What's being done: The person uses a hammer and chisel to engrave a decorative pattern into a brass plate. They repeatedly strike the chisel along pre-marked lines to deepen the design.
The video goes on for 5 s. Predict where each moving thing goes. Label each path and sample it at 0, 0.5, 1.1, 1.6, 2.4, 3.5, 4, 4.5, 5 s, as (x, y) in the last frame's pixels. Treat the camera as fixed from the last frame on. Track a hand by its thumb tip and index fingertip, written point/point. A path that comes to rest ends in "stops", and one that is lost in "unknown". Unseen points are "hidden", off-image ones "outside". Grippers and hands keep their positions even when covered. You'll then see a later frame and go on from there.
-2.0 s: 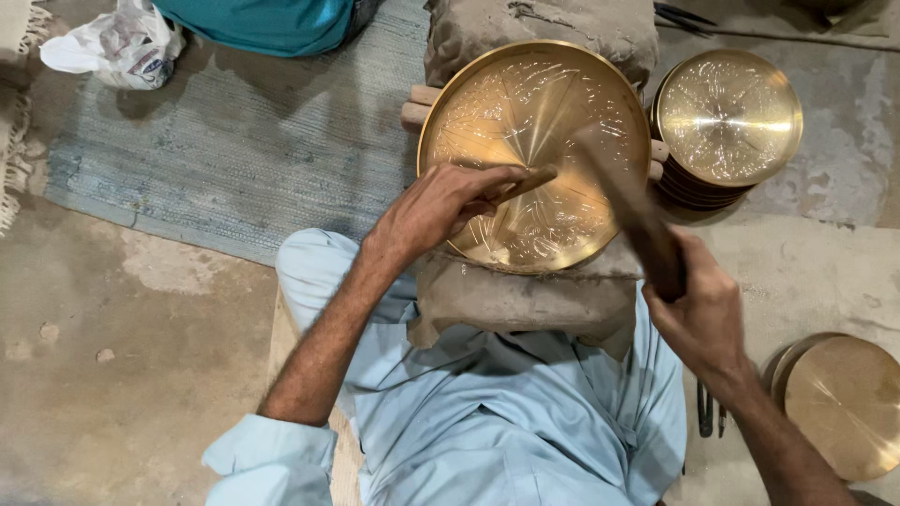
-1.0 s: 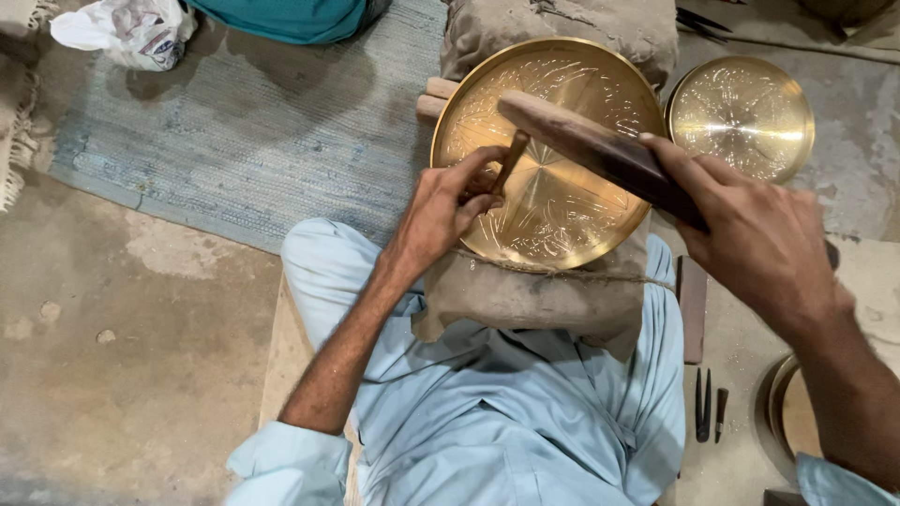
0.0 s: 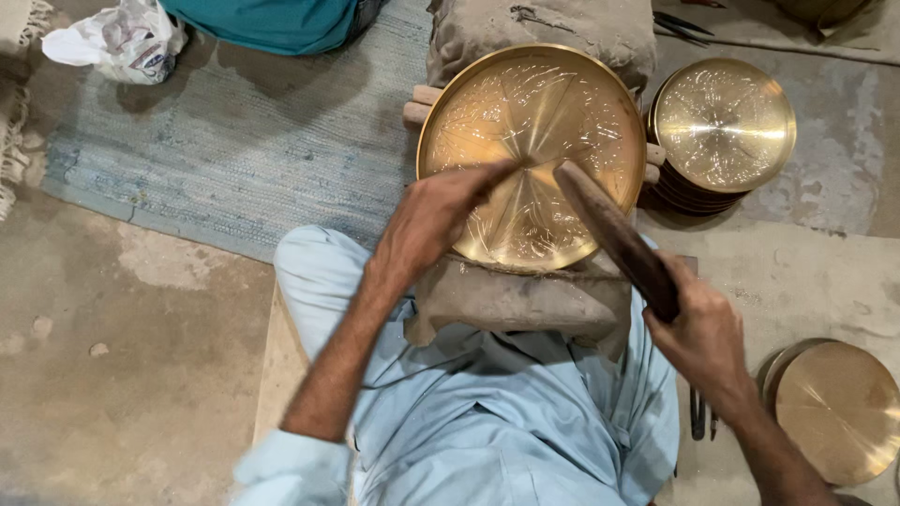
long wooden mallet stick: (627, 249) (596, 196) (568, 125) (622, 108) (641, 127) (650, 124) (586, 123) (577, 126) (576, 128)
small engraving chisel: (502, 174) (439, 188) (435, 193) (459, 171) (468, 177) (450, 188) (440, 201) (437, 212) (438, 218)
left hand: (488, 197)/(513, 163) (465, 201)/(429, 188) (465, 200)/(432, 188) (476, 199)/(451, 160) (477, 204)/(457, 164) (469, 207)/(441, 181) (467, 217)/(435, 197) (468, 218)/(430, 196) (470, 221)/(439, 209)
right hand: (644, 306)/(656, 246) (626, 235)/(623, 168) (576, 139)/(514, 81) (646, 134)/(589, 72) (642, 154)/(593, 97) (642, 144)/(593, 97) (566, 133)/(505, 98) (539, 137)/(482, 119) (532, 141)/(468, 123)

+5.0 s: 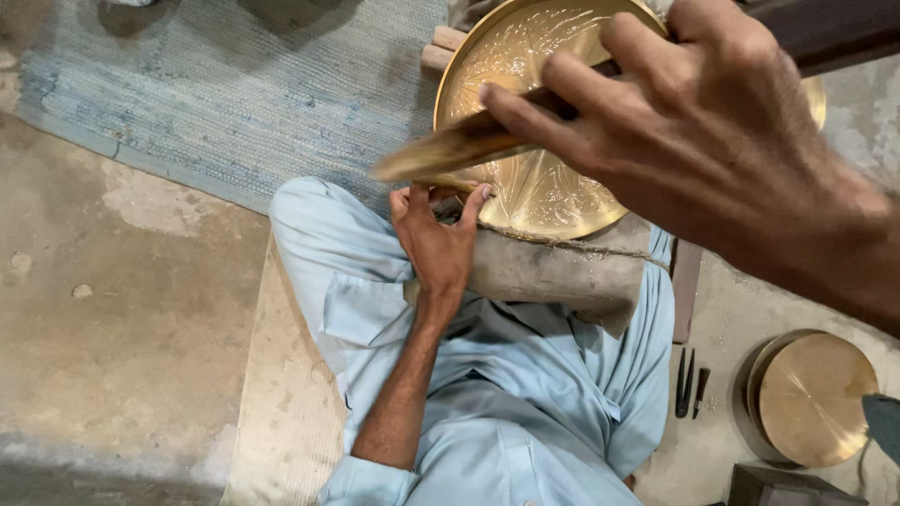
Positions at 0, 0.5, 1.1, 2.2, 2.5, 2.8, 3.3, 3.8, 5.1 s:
long wooden mallet stick: (633, 89) (626, 102) (619, 136) (654, 144) (594, 182) (670, 197) (687, 210) (717, 205) (657, 143)
small engraving chisel: (450, 183) (446, 189) (451, 203) hidden hidden (534, 162) (557, 169) (561, 182) (480, 153)
left hand: (485, 188)/(452, 173) (483, 192)/(464, 190) (485, 200)/(463, 186) (485, 201)/(462, 184) (457, 172)/(442, 155) (530, 197)/(543, 132) (532, 200)/(566, 145) (525, 205)/(564, 164) (496, 186)/(473, 136)
right hand: (578, 101)/(507, 74) (605, 113)/(526, 80) (582, 147)/(500, 117) (566, 166)/(518, 129) (630, 208)/(595, 136) (676, 254)/(707, 173) (668, 263)/(717, 199) (688, 246)/(747, 177) (667, 180)/(657, 104)

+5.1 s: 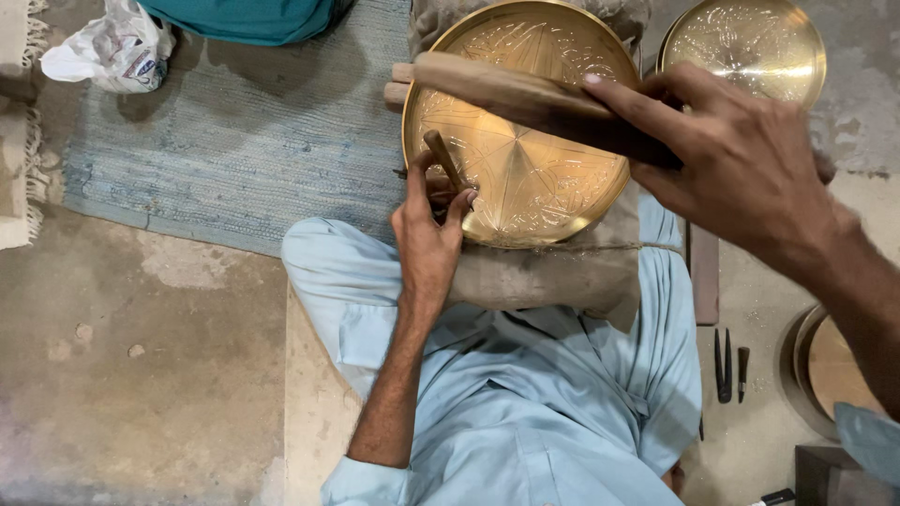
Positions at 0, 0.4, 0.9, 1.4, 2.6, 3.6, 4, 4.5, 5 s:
long wooden mallet stick: (612, 124) (637, 88) (616, 86) (606, 89) (636, 150) (719, 247) (658, 207) (619, 160) (641, 99)
small engraving chisel: (449, 164) (449, 166) (449, 163) (446, 171) (531, 179) (547, 204) (528, 181) (452, 170) (457, 181)
left hand: (470, 193)/(438, 150) (473, 191)/(437, 152) (475, 191)/(441, 151) (473, 195)/(428, 154) (510, 208)/(536, 159) (501, 207)/(544, 188) (501, 212)/(531, 165) (471, 199)/(441, 154) (480, 201)/(443, 163)
right hand: (633, 158)/(600, 86) (625, 85)/(555, 56) (608, 83)/(548, 46) (607, 88)/(550, 44) (647, 205)/(659, 120) (660, 280)/(694, 257) (670, 262)/(688, 209) (647, 203)/(636, 132) (611, 108)/(557, 79)

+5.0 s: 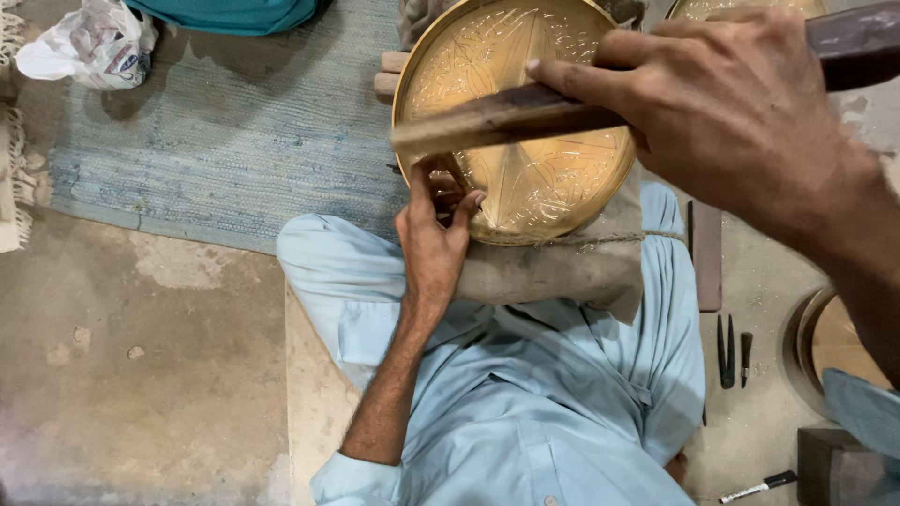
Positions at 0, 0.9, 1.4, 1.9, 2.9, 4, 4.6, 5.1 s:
long wooden mallet stick: (647, 87) (654, 95) (674, 168) (712, 216) (581, 124) (558, 63) (643, 89) (624, 86)
small engraving chisel: (456, 173) (501, 155) (523, 165) (542, 191) (434, 185) (449, 170) (458, 168) (444, 184)
left hand: (480, 193)/(441, 155) (495, 195)/(496, 137) (507, 202)/(519, 140) (502, 205)/(544, 168) (465, 196)/(416, 171) (474, 196)/(436, 155) (472, 199)/(444, 154) (475, 203)/(424, 168)
right hand: (615, 97)/(559, 67) (688, 171)/(699, 82) (678, 208)/(693, 136) (661, 256)/(694, 232) (596, 154)/(553, 89) (602, 86)/(553, 43) (618, 111)/(565, 66) (595, 81)/(541, 67)

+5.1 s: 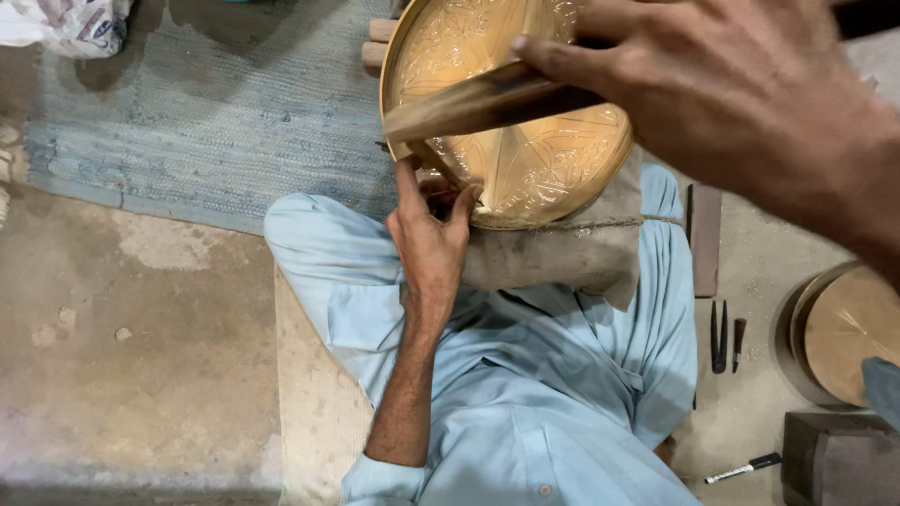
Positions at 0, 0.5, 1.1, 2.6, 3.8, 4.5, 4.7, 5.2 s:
long wooden mallet stick: (640, 63) (615, 65) (594, 104) (632, 124) (724, 185) (705, 263) (651, 255) (688, 104)
small engraving chisel: (442, 167) (434, 173) (437, 196) hidden (557, 167) (564, 191) (544, 161) (364, 178)
large engraved brass plate: (510, 100) (510, 100) (510, 100) (510, 100) (510, 100) (510, 100) (510, 100) (529, 89)
left hand: (474, 188)/(421, 150) (468, 191)/(423, 166) (469, 194)/(426, 172) (462, 211)/(441, 195) (532, 198)/(561, 145) (520, 204)/(563, 175) (522, 185)/(564, 151) (403, 207)/(359, 165)
right hand: (609, 58)/(551, 41) (580, 64)/(517, 43) (537, 128)/(464, 101) (541, 169)/(484, 130) (677, 246)/(722, 196) (671, 283)/(724, 234) (651, 306)/(677, 246) (643, 159)/(680, 117)

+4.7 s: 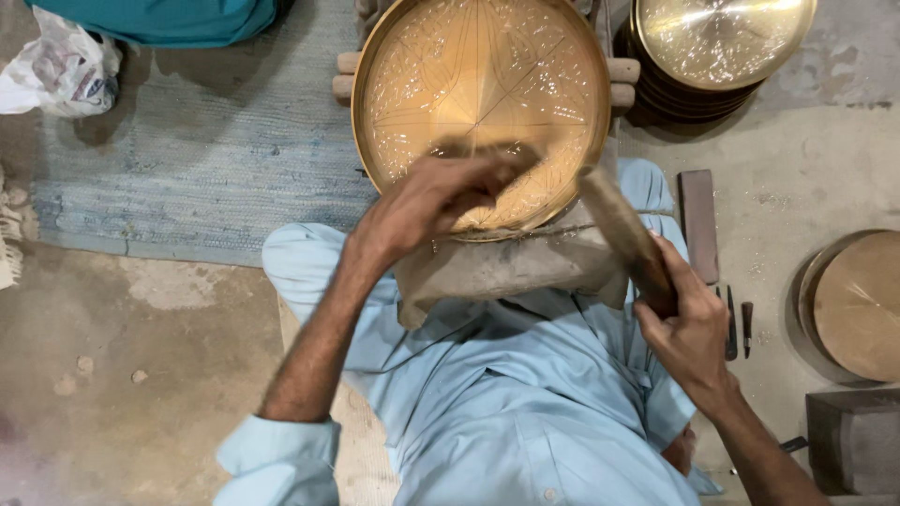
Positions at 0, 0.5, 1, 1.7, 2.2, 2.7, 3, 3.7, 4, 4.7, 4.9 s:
long wooden mallet stick: (636, 250) (646, 96) outside (728, 93) (637, 81) (612, 83) (664, 107) (665, 135) (656, 139) (663, 168) (657, 178)
small engraving chisel: (506, 171) (331, 208) (340, 208) (456, 143) (467, 143) (467, 144) (475, 148) (499, 151) (508, 152) (525, 165) (525, 171)
left hand: (488, 197)/(524, 159) (373, 233)/(326, 196) (376, 237)/(329, 200) (479, 182)/(446, 121) (485, 185)/(460, 128) (487, 182)/(460, 125) (486, 183)/(467, 126) (494, 191)/(492, 129) (493, 194)/(503, 132) (496, 203)/(521, 147) (495, 206)/(523, 151)
right hand: (642, 302)/(661, 240) (607, 157)/(640, 110) (586, 50)/outside (575, 210)/(598, 195) (648, 172)/(677, 97) (665, 136)/(646, 43) (692, 134)/(647, 70) (692, 183)/(662, 102) (693, 179)/(677, 99) (693, 209)/(699, 136) (684, 228)/(689, 153)

